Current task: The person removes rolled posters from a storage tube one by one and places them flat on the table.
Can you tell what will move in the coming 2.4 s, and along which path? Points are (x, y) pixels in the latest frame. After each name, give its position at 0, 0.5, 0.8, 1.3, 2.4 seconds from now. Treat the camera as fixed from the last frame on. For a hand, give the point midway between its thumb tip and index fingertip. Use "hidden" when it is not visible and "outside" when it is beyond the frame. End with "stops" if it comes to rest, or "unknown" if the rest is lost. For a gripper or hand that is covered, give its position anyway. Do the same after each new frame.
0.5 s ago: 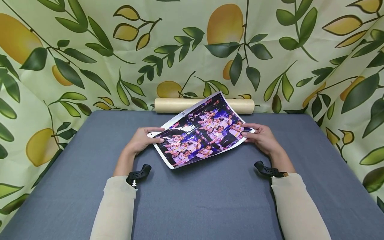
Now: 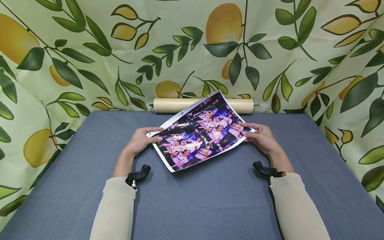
right hand: (244, 129) (243, 128) (240, 131) (238, 137) (240, 131)

